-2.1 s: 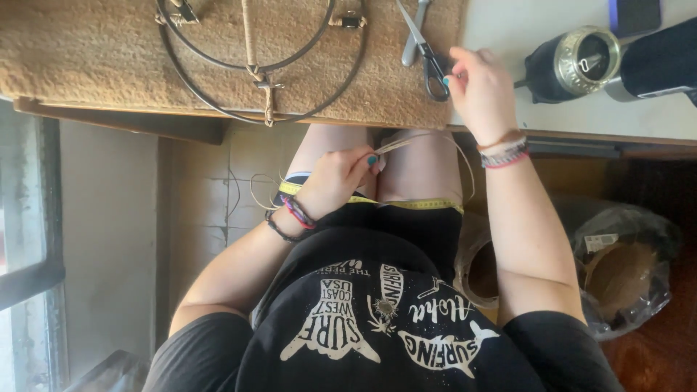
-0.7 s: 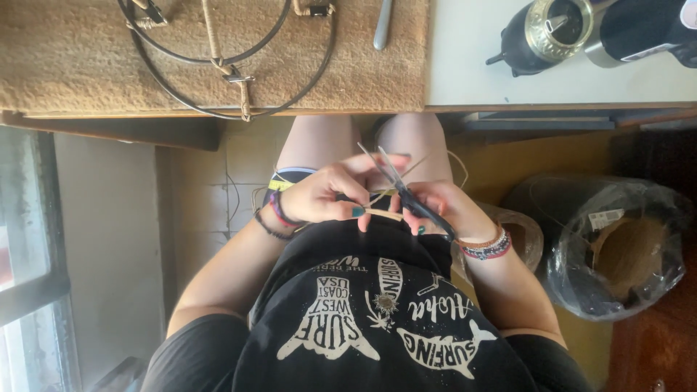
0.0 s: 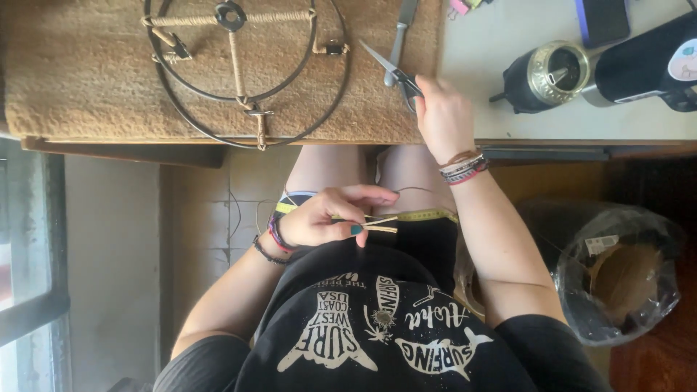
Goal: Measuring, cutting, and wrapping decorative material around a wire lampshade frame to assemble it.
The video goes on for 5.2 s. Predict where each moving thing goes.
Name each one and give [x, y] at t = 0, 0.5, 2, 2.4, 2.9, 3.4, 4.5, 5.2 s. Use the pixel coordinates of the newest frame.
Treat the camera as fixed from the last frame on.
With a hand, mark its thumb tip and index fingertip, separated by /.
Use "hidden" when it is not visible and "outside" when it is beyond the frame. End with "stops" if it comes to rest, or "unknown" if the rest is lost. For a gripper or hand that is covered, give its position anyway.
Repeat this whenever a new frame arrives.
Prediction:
black-handled scissors: [397, 75] [395, 77] [395, 77] [395, 77] [395, 77] [395, 77] [416, 193] [401, 210]
bunch of cut twine strands: [366, 228] [365, 153] [395, 226] [355, 205] [379, 209] [392, 190] [359, 163] [374, 214]
long uncut twine: [419, 189] [417, 158] [500, 195] hidden hidden hidden [448, 144] [438, 192]
left hand: [360, 229]/[362, 245] [363, 163]/[382, 163] [397, 246]/[397, 204] [299, 201]/[305, 192] [371, 212]/[371, 206] [392, 196]/[387, 188] [356, 172]/[356, 191] [372, 222]/[360, 246]
right hand: [419, 98]/[419, 81] [415, 181]/[403, 180] [399, 230]/[400, 231] [446, 214]/[437, 215] [415, 206]/[407, 207] [403, 186]/[397, 187] [412, 231]/[407, 209] [400, 252]/[400, 235]

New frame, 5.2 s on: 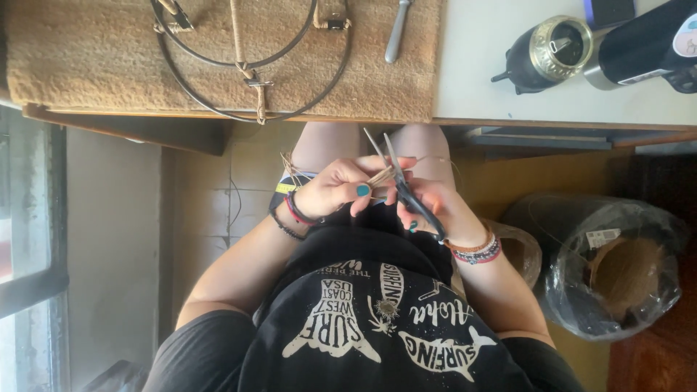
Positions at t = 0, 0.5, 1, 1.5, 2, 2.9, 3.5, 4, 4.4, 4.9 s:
black-handled scissors: [400, 182] [410, 156] [404, 45] [405, 53] [405, 53] [405, 53] [405, 53] [405, 53] [405, 53] [414, 57]
bunch of cut twine strands: [372, 182] [358, 170] [355, 150] [374, 119] [394, 137] [366, 204] [341, 187] [371, 179] [393, 160] [361, 129]
long uncut twine: [438, 159] [421, 145] [404, 128] [386, 143] [400, 131] hidden hidden hidden hidden [416, 127]
left hand: [370, 189]/[358, 214] [352, 180]/[347, 207] [349, 159]/[349, 188] [376, 121]/[396, 133] [393, 144]/[408, 162] [357, 191]/[347, 147] [314, 187]/[316, 166] [348, 186]/[354, 180] [393, 176]/[394, 152] [354, 138]/[357, 150]
right hand: [398, 223]/[398, 208] [399, 189]/[402, 166] [412, 89]/[399, 82] [391, 155]/[381, 153] [394, 164]/[381, 158] [401, 205]/[389, 200] [430, 194]/[409, 183] [444, 177]/[423, 168] [405, 152]/[402, 150] [428, 88]/[432, 65]

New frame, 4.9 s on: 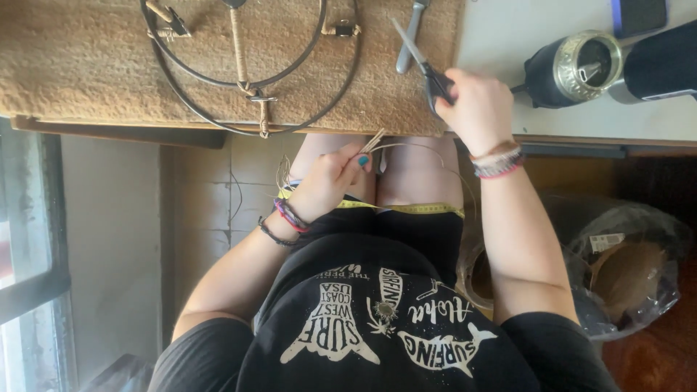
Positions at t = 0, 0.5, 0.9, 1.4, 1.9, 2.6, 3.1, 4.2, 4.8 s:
black-handled scissors: [426, 69] [412, 183] [410, 195] [435, 140] [428, 66] stops
yellow measuring tape: [376, 207] [376, 207] [376, 207] [376, 207] [376, 207] [376, 207] [376, 207] [359, 204] [365, 241]
bunch of cut twine strands: [369, 148] [384, 174] [387, 217] [387, 210] [372, 206] [290, 136] outside [333, 163] [333, 163]
long uncut twine: [427, 148] [433, 152] [446, 177] [422, 165] [397, 189] hidden hidden [384, 195] [386, 186]
left hand: [361, 158]/[364, 170] [379, 175]/[378, 177] [377, 199]/[372, 219] [373, 195]/[368, 215] [360, 201]/[357, 222] [259, 181]/[272, 170] [65, 5]/[71, 9] [319, 212]/[317, 196] [345, 255]/[343, 247]
right hand: [439, 102]/[445, 77] [403, 218]/[399, 198] [407, 235]/[405, 223] [417, 181]/[433, 145] [398, 164]/[384, 156] [456, 120]/[443, 133] [460, 59]/[443, 70] [393, 205]/[388, 211] [405, 205]/[398, 199]

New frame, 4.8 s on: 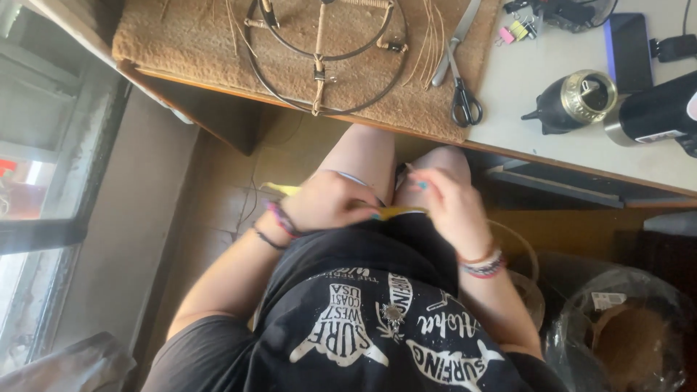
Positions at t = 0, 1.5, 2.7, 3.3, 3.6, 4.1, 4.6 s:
yellow measuring tape: [387, 212] [382, 179] [362, 178] [400, 214] [381, 199] [412, 222] [388, 208]
long uncut twine: [412, 170] [375, 174] [362, 172] [375, 191] [381, 199] hidden hidden
left hand: [370, 214]/[369, 208] [382, 187]/[382, 180] [299, 133]/[303, 150] [395, 207]/[392, 207] [331, 178]/[330, 175] [408, 215]/[404, 205] [334, 184]/[327, 189]
right hand: [427, 188]/[420, 184] [388, 189]/[387, 191] [418, 207]/[409, 206] [406, 207]/[395, 210] [441, 210]/[431, 213] [418, 215]/[411, 220] [456, 220]/[445, 223]

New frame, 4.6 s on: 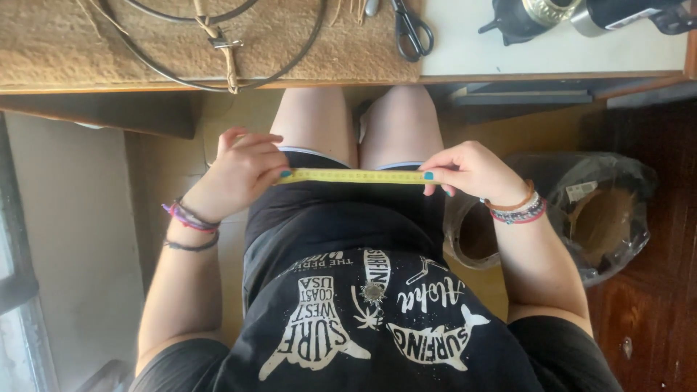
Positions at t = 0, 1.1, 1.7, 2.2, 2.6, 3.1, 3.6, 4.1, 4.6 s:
black-handled scissors: [403, 13] [403, 13] [403, 13] [403, 13] [403, 13] [403, 13] [403, 13] [399, 8] [422, 160]
yellow measuring tape: [354, 176] [376, 168] [373, 169] [372, 170] [370, 170] [371, 173] [362, 174] stops
long uncut twine: hidden [377, 161] hidden hidden hidden [406, 170] [415, 158] [393, 116] [384, 86]
left hand: [287, 168]/[281, 175] [320, 163]/[308, 175] [303, 163]/[295, 170] [296, 165]/[291, 171] [298, 167]/[293, 172] [310, 169]/[309, 171] [405, 165]/[409, 167] [360, 132]/[362, 146] [344, 113]/[350, 133]
right hand: [429, 174]/[418, 179] [436, 165]/[426, 160] [445, 168]/[435, 166] [452, 170]/[441, 166] [445, 170]/[440, 169] [455, 177]/[445, 173] [426, 158]/[414, 153] [411, 50]/[419, 19] [428, 196]/[416, 167]

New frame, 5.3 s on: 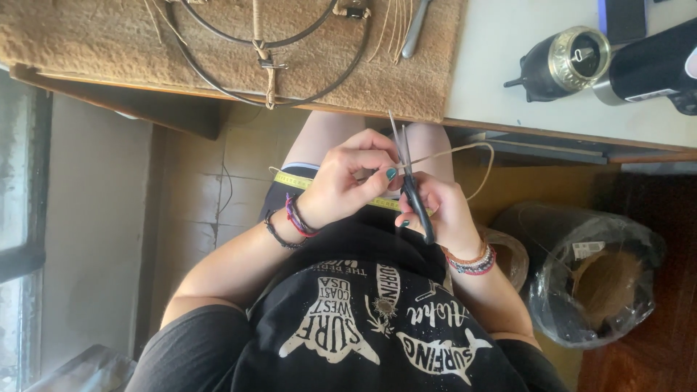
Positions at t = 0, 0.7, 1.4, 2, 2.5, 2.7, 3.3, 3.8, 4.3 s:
black-handled scissors: [408, 180] [407, 172] [409, 161] [442, 65] [436, 63] stops
long uncut twine: [457, 149] [459, 147] [462, 121] [434, 125] [437, 133] [413, 159] [398, 159] [394, 183] [400, 170]
single cut piece of twine: hidden hidden [397, 153] [395, 144] [400, 128] [408, 135] [373, 181] [380, 184] [384, 167]
left hand: [392, 172]/[390, 189] [396, 163]/[393, 178] [404, 153]/[398, 175] [390, 149]/[393, 166] [401, 139]/[409, 138] [417, 145]/[423, 143] [367, 110]/[378, 122] [363, 166]/[363, 123] [341, 161]/[349, 159]
right hand: [393, 219]/[401, 198] [393, 211]/[398, 189] [393, 204]/[403, 189] [445, 106]/[457, 80] [437, 144]/[418, 160] [415, 170]/[399, 177] [432, 173]/[422, 171] [429, 180]/[420, 180] [459, 180]/[449, 177]

